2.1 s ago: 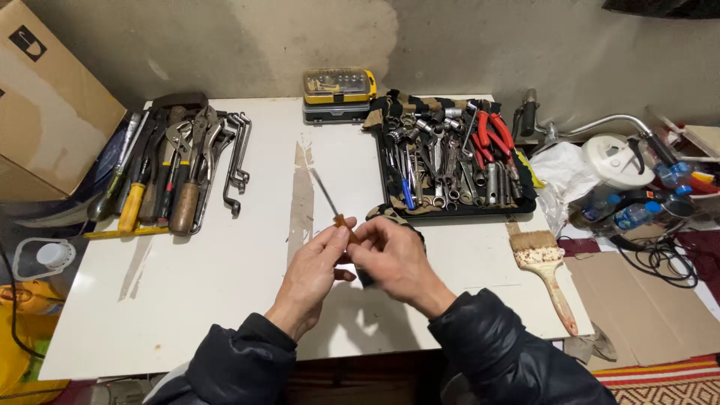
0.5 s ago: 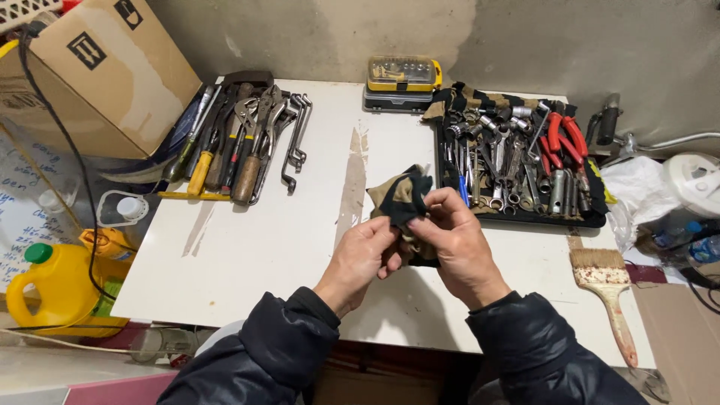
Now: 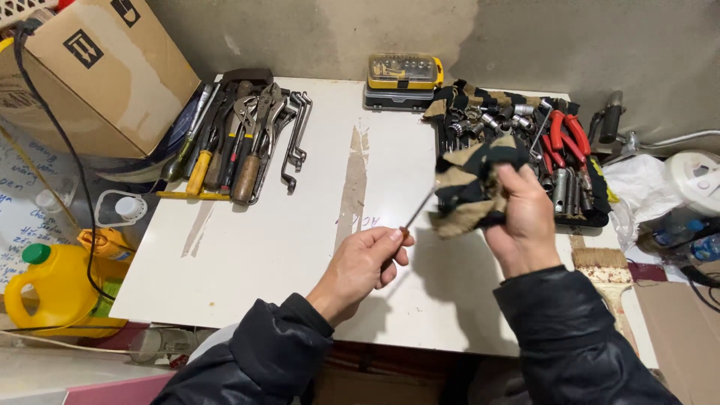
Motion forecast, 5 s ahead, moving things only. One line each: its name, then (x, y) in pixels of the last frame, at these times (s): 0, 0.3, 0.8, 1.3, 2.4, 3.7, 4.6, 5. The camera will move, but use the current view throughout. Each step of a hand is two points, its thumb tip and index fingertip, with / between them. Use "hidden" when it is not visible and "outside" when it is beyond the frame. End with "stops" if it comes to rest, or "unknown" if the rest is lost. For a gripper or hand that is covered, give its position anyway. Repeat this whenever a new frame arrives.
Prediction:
small screwdriver with amber handle: (406, 227) (411, 228) (412, 230) (428, 230) (422, 238) (426, 225) (424, 239) (428, 238)
black and tan striped cloth: (478, 187) (422, 231) (496, 200) (431, 222) (424, 233) (444, 220) (425, 242) (458, 219)
left hand: (396, 231)/(412, 242) (406, 221)/(420, 237) (407, 238)/(411, 241) (427, 241)/(421, 235) (420, 245)/(422, 243) (425, 238)/(428, 248) (421, 243)/(426, 253) (427, 250)/(425, 250)
right hand: (493, 163)/(499, 153) (416, 231)/(420, 209) (514, 173)/(503, 165) (431, 222)/(436, 200) (420, 226)/(418, 217) (456, 197)/(450, 204) (422, 238)/(425, 225) (468, 201)/(473, 197)

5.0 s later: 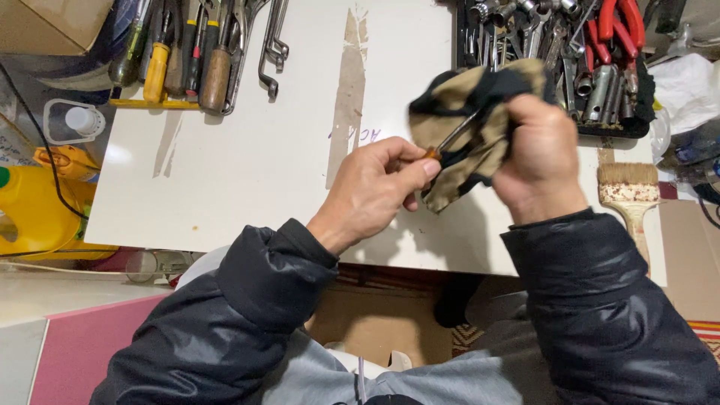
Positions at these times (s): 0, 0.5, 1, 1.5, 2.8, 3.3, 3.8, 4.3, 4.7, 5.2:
small screwdriver with amber handle: (438, 150) (434, 150) (406, 143) (401, 150) (443, 147) (433, 140) (436, 137) (437, 140) stops
black and tan striped cloth: (477, 124) (440, 137) (444, 139) (499, 108) (439, 137) (428, 142) (435, 140) (429, 138) (430, 140) (429, 145)
left hand: (435, 165)/(432, 165) (428, 166)/(421, 153) (404, 151)/(412, 160) (398, 151)/(411, 168) (429, 153)/(447, 168) (425, 142)/(434, 164) (433, 152)/(427, 148) (427, 133)/(431, 163) (435, 149)/(423, 153) (425, 156)/(410, 152)
right hand: (494, 99)/(502, 94) (431, 134)/(426, 113) (459, 122)/(454, 140) (550, 103)/(556, 69) (470, 104)/(500, 92) (434, 122)/(433, 124) (444, 117)/(444, 111) (444, 131)/(445, 122) (441, 129)/(438, 123) (438, 143)/(439, 133)

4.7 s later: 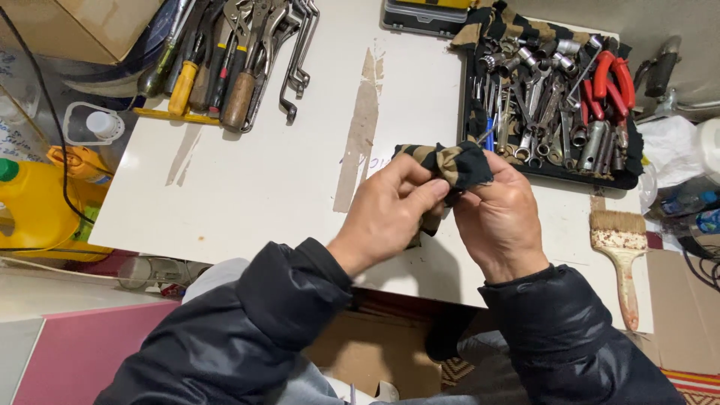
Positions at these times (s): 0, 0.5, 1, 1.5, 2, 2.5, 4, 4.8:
small screwdriver with amber handle: (447, 178) (445, 176) (450, 172) (442, 177) (447, 181) (448, 174) (454, 174) (458, 169)
black and tan striped cloth: (443, 174) (440, 178) (443, 178) (457, 171) (458, 167) (453, 176) (449, 195) (456, 189)
left hand: (447, 183)/(435, 185) (438, 189)/(424, 184) (447, 189)/(438, 190) (434, 186)/(435, 183) (446, 202)/(437, 190) (441, 188)/(440, 184) (434, 191)/(438, 182) (435, 189)/(436, 186)
right hand: (454, 165)/(451, 160) (450, 177)/(451, 169) (459, 168)/(462, 163) (464, 147)/(466, 136) (473, 146)/(472, 138) (461, 154)/(460, 144) (454, 157)/(455, 150) (476, 151)/(476, 141)

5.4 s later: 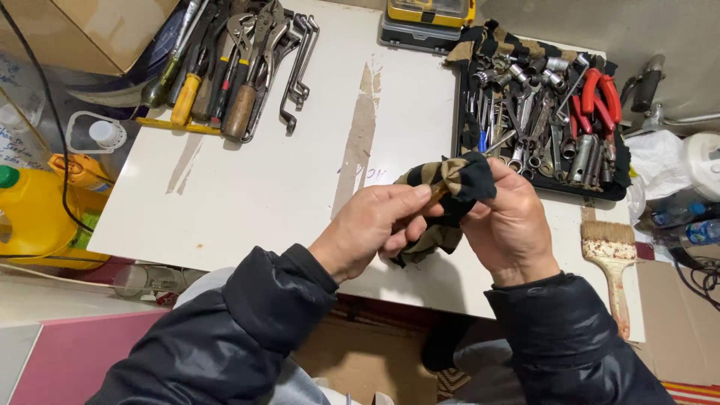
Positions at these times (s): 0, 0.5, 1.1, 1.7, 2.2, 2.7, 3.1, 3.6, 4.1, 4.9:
small screwdriver with amber handle: (447, 187) (446, 189) (441, 174) (445, 183) (443, 178) (446, 187) (448, 185) (448, 185) (449, 184) (440, 177)
black and tan striped cloth: (444, 202) (441, 204) (434, 212) (433, 212) (436, 206) (433, 215) (434, 213) stops
left hand: (427, 185)/(439, 209) (429, 197)/(444, 217) (434, 202)/(434, 192) (431, 204)/(444, 205) (427, 197)/(428, 181) (433, 205)/(436, 210) (433, 187)/(435, 211) (428, 187)/(428, 203) (428, 186)/(431, 203) (418, 174)/(433, 204)
right hand: (461, 182)/(464, 174) (453, 182)/(454, 176) (451, 184)/(447, 155) (461, 176)/(464, 180) (465, 177)/(471, 184) (457, 188)/(468, 181) (463, 191)/(473, 178) (457, 191)/(467, 176) (461, 192)/(471, 173) (467, 176)/(469, 163)

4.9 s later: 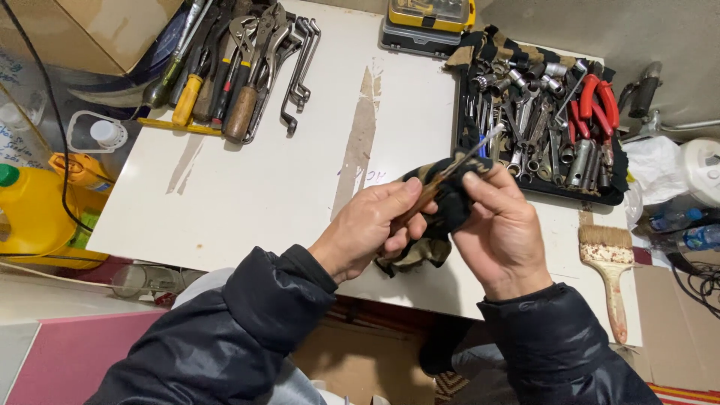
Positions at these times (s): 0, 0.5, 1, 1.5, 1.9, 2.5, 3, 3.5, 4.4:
small screwdriver with amber handle: (440, 180) (448, 182) (441, 185) (442, 189) (442, 186) (442, 188) (439, 189) (425, 162) (445, 181)
black and tan striped cloth: (435, 211) (434, 212) (428, 214) (430, 214) (438, 212) (431, 216) (452, 204) (439, 203) (432, 210)
left hand: (418, 177)/(433, 207) (426, 183)/(432, 211) (424, 188)/(426, 212) (427, 195)/(424, 209) (428, 203)/(420, 201) (428, 203)/(419, 198) (416, 189)/(421, 215) (414, 182)/(417, 189) (432, 192)/(437, 217)
right hand: (466, 180)/(469, 166) (465, 167)/(460, 167) (452, 176)/(446, 172) (461, 177)/(458, 174) (472, 165)/(463, 162) (461, 175)/(455, 174) (521, 149)/(510, 144) (501, 164)/(456, 148) (458, 172)/(450, 180)

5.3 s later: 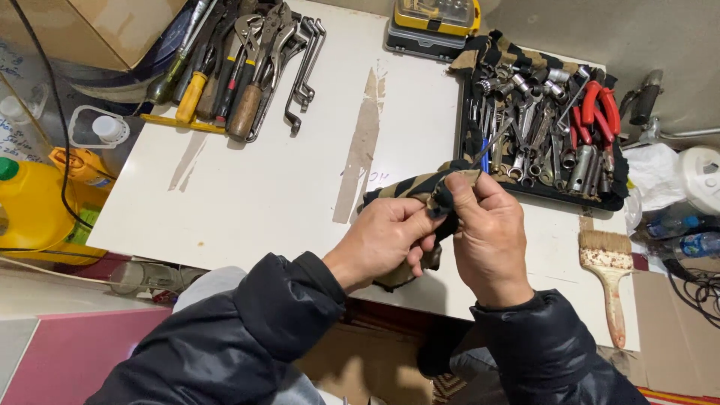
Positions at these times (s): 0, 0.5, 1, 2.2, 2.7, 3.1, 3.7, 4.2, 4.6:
small screwdriver with amber handle: (452, 189) (453, 187) (452, 190) (416, 209) (410, 215) (423, 214) stops
black and tan striped cloth: (423, 214) (424, 213) (424, 211) (430, 228) (423, 211) (447, 219) (439, 215) (439, 215) (426, 227)
left hand: (442, 210)/(434, 242) (440, 208)/(442, 219) (438, 210)/(441, 228) (411, 196)/(418, 195) (418, 203)/(428, 202) (421, 199)/(430, 209) (430, 204)/(441, 206) (432, 204)/(440, 205) (426, 204)/(434, 203)
right hand: (460, 175)/(449, 185) (471, 169)/(461, 173) (467, 176)/(459, 172) (468, 177)/(463, 169) (420, 208)/(423, 189) (498, 162)/(499, 158) (479, 167)/(475, 165) (478, 164)/(477, 161) (441, 191)/(445, 184)

